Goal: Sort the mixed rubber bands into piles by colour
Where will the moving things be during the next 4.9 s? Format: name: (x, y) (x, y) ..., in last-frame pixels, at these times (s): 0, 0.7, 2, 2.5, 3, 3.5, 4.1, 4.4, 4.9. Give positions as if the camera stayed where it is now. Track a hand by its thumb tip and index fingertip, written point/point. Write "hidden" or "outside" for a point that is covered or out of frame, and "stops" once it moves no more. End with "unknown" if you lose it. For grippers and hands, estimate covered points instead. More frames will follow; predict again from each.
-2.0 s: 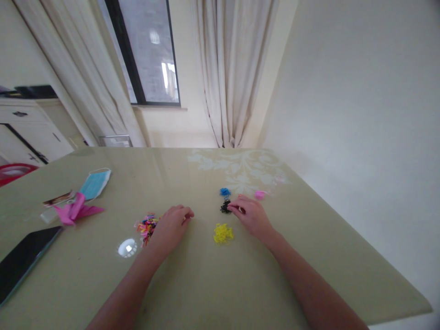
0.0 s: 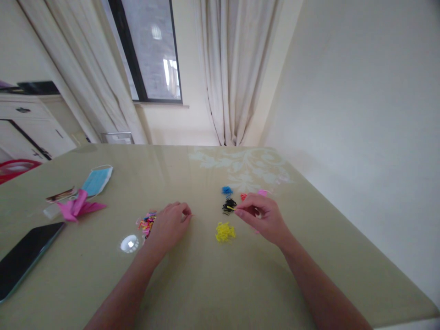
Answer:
yellow rubber band: (231, 209) (220, 230) hidden hidden hidden hidden hidden hidden hidden
yellow rubber band: hidden hidden (245, 207) (219, 231) hidden hidden hidden hidden hidden
red rubber band: hidden hidden hidden (204, 209) (216, 219) (248, 198) (257, 190) (244, 196) hidden
left hand: (187, 215)/(188, 218) (195, 211)/(194, 216) (192, 211)/(193, 216) (201, 211)/(203, 211) (214, 220)/(215, 220) (188, 219)/(187, 216) (186, 216)/(189, 221) (188, 210)/(192, 212) (199, 209)/(198, 211)
right hand: (236, 211)/(235, 214) (222, 229)/(222, 229) (252, 206)/(251, 206) (221, 230)/(221, 232) (219, 221)/(218, 222) (250, 198)/(249, 204) (260, 189)/(258, 192) (248, 195)/(247, 199) (245, 194)/(243, 197)

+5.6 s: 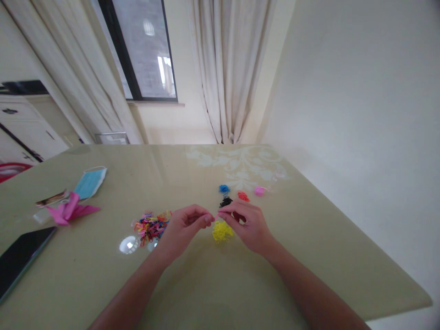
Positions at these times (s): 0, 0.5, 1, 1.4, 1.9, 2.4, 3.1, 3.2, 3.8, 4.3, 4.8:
pink rubber band: (216, 217) (242, 201) (248, 212) hidden hidden hidden hidden hidden hidden hidden hidden
pink rubber band: hidden hidden hidden hidden (215, 221) (245, 212) (246, 215) hidden hidden hidden hidden
blue rubber band: hidden hidden (187, 221) (187, 221) (189, 221) (189, 221) (197, 217) (198, 216) (216, 220) (213, 185) (215, 177)
left hand: (210, 215)/(209, 221) (178, 218)/(179, 221) (184, 214)/(187, 219) (187, 210)/(189, 214) (214, 221)/(214, 221) (191, 218)/(192, 217) (193, 212)/(195, 213) (198, 211)/(199, 210) (217, 218)/(215, 218) (174, 207)/(174, 205) (169, 208)/(170, 213)
right hand: (221, 213)/(218, 214) (247, 201)/(244, 201) (251, 211)/(249, 213) (250, 211)/(251, 213) (217, 223)/(217, 224) (249, 209)/(245, 210) (248, 215)/(247, 217) (251, 217)/(248, 218) (218, 220)/(219, 221) (220, 184)/(222, 186) (220, 175)/(221, 177)

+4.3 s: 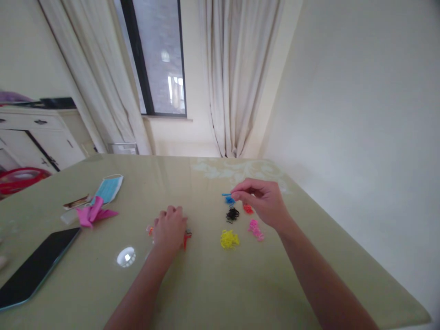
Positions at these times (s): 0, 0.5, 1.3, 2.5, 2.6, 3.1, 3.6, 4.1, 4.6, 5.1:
red rubber band: hidden hidden (204, 216) (233, 185) (237, 186) (247, 204) hidden hidden hidden hidden
black rubber band: hidden hidden hidden hidden hidden hidden hidden (219, 222) (239, 206) (247, 205)
left hand: (184, 215)/(183, 214) (179, 216)/(179, 221) (202, 213)/(200, 216) (188, 231)/(190, 232) (189, 228)/(190, 232) (189, 217)/(193, 220) (190, 214)/(194, 215) (219, 223)/(218, 222) (193, 220)/(193, 218) (190, 223)/(189, 226)
right hand: (232, 194)/(232, 196) (229, 187)/(229, 189) (225, 202)/(227, 202) (242, 188)/(237, 192) (244, 190)/(241, 192) (252, 203)/(250, 207) (245, 205)/(242, 207) (220, 222)/(220, 223) (244, 209)/(242, 208) (252, 208)/(251, 207)

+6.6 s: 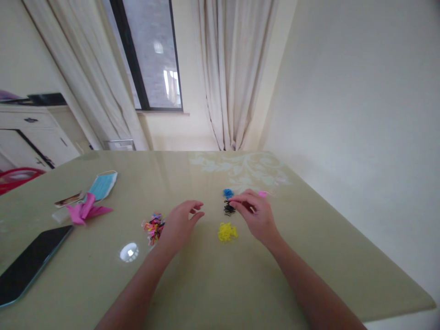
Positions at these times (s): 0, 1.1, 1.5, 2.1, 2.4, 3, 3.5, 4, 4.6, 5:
black rubber band: (226, 201) (226, 211) hidden hidden hidden hidden hidden hidden hidden hidden
red rubber band: hidden hidden (213, 213) (217, 217) (230, 200) (249, 189) (246, 198) hidden hidden hidden
black rubber band: hidden hidden hidden hidden hidden hidden hidden (215, 213) (222, 210) (239, 196)
left hand: (200, 213)/(202, 208) (198, 210)/(199, 211) (212, 215)/(211, 211) (218, 220)/(216, 217) (206, 218)/(205, 209) (187, 217)/(186, 222) (192, 210)/(193, 214) (213, 214)/(213, 215) (213, 212)/(214, 214) (182, 219)/(183, 219)
right hand: (231, 202)/(228, 203) (229, 212)/(228, 213) (225, 213)/(226, 212) (220, 216)/(220, 218) (234, 202)/(233, 204) (254, 191)/(253, 192) (250, 195)/(247, 199) (223, 212)/(224, 208) (226, 210)/(224, 211) (245, 199)/(245, 196)

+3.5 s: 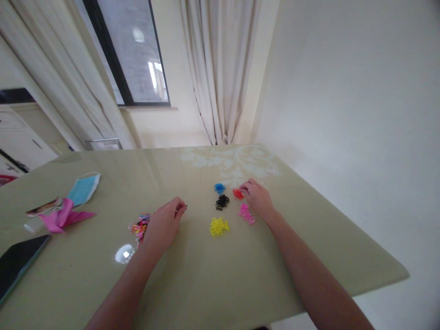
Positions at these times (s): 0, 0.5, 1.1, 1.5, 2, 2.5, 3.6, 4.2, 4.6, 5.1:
black rubber band: hidden (206, 209) (212, 205) (229, 190) (220, 203) hidden hidden hidden hidden hidden
red rubber band: hidden hidden hidden hidden hidden (199, 204) (245, 185) (237, 191) hidden hidden
red rubber band: hidden hidden hidden hidden hidden hidden hidden hidden (192, 202) (206, 211)
left hand: (183, 207)/(184, 211) (204, 209)/(204, 211) (203, 208)/(205, 210) (173, 217)/(175, 217) (177, 207)/(178, 210) (198, 206)/(199, 205) (183, 211)/(187, 213) (180, 205)/(186, 205) (192, 203)/(193, 202) (208, 211)/(206, 208)
right hand: (242, 188)/(239, 192) (214, 207)/(215, 203) (216, 205)/(214, 206) (234, 192)/(234, 189) (222, 203)/(221, 205) (225, 207)/(224, 208) (249, 188)/(250, 188) (241, 187)/(239, 190) (243, 189)/(240, 195) (208, 212)/(207, 211)

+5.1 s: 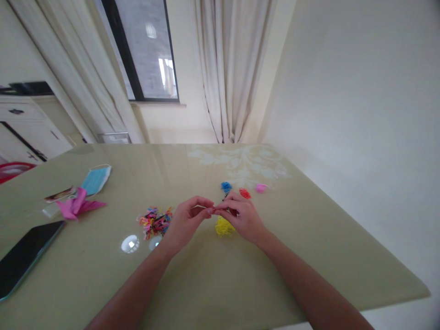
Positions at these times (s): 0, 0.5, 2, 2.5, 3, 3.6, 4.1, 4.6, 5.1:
red rubber band: (213, 209) (236, 196) (243, 191) hidden hidden hidden hidden hidden hidden
red rubber band: hidden hidden (200, 196) (214, 209) (237, 192) (247, 181) (245, 191) hidden hidden
yellow rubber band: hidden hidden hidden hidden hidden hidden hidden (190, 209) (214, 212)
left hand: (215, 209)/(213, 206) (183, 221)/(187, 217) (198, 200)/(201, 199) (213, 212)/(213, 205) (184, 215)/(185, 212) (183, 212)/(185, 216) (186, 208)/(188, 210) (185, 207)/(189, 209) (210, 211)/(213, 212)
right hand: (215, 210)/(213, 209) (239, 200)/(239, 197) (245, 189)/(242, 190) (215, 209)/(214, 209) (244, 191)/(243, 191) (253, 181)/(252, 182) (249, 190)/(248, 192) (251, 191)/(249, 193) (216, 212)/(219, 207)

